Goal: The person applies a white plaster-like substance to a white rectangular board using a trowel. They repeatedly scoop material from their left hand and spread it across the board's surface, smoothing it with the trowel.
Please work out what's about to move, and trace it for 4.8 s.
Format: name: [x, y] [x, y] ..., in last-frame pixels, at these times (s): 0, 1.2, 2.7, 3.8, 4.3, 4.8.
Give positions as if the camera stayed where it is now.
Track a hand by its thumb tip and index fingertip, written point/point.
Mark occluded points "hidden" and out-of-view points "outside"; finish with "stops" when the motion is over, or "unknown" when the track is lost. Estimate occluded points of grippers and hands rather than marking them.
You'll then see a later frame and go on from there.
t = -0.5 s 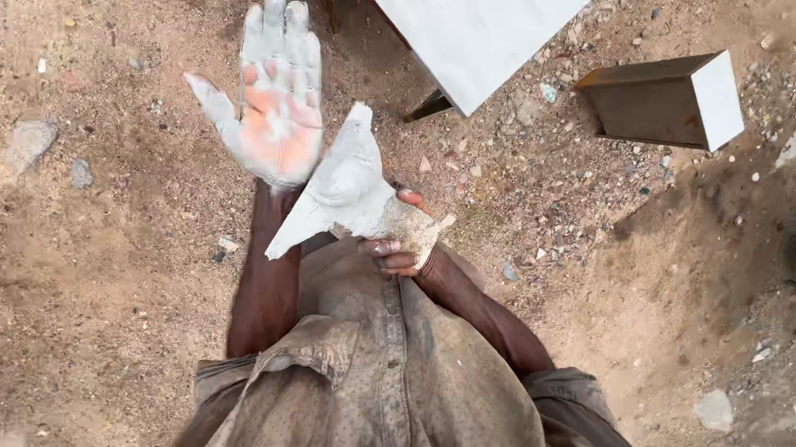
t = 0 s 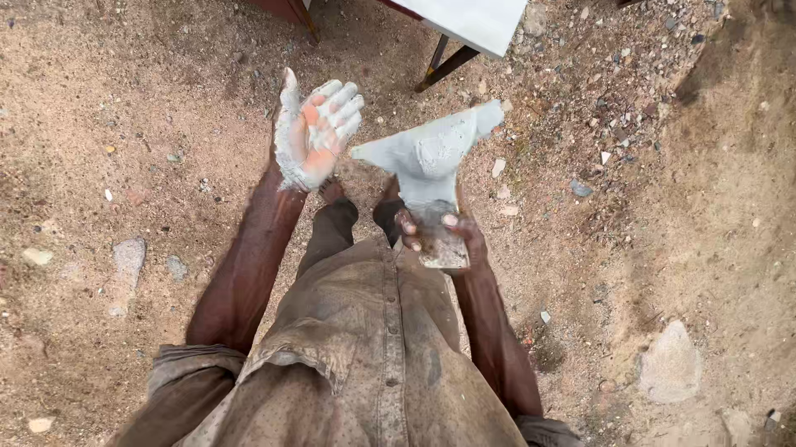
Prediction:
T-shaped plaster trowel: [430, 180] [430, 191] [444, 76] [453, 79] [444, 77] [452, 95]
lump of white plaster: [435, 153] [338, 142] hidden hidden hidden hidden
left hand: [290, 80]/[348, 94] [342, 102]/[365, 122] unknown
right hand: [444, 220]/[426, 174] [420, 215]/[424, 195] [415, 81]/[439, 82] [430, 90]/[452, 85] [417, 82]/[440, 83] [423, 102]/[446, 96]

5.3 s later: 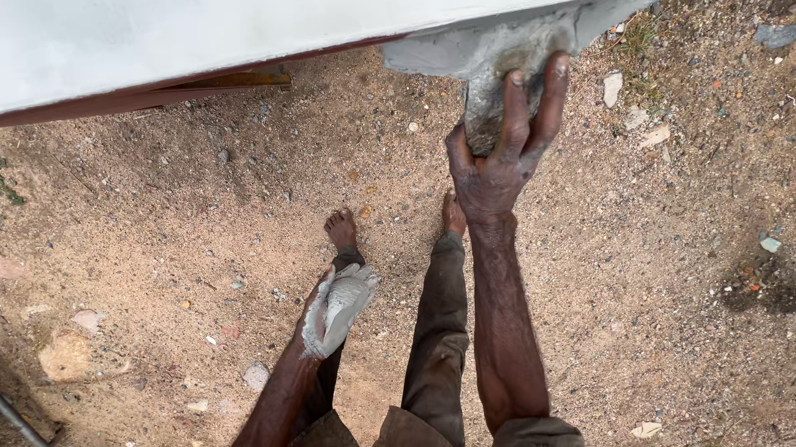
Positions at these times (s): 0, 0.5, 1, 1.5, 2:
T-shaped plaster trowel: [507, 56] [520, 59] [514, 204] [418, 279] [456, 109]
lump of white plaster: hidden [344, 302] [334, 254] [323, 252] [271, 315]
right hand: [475, 107]/[518, 78] [482, 113]/[530, 96] [521, 275]/[512, 200] [423, 331]/[426, 262] [407, 199]/[475, 127]

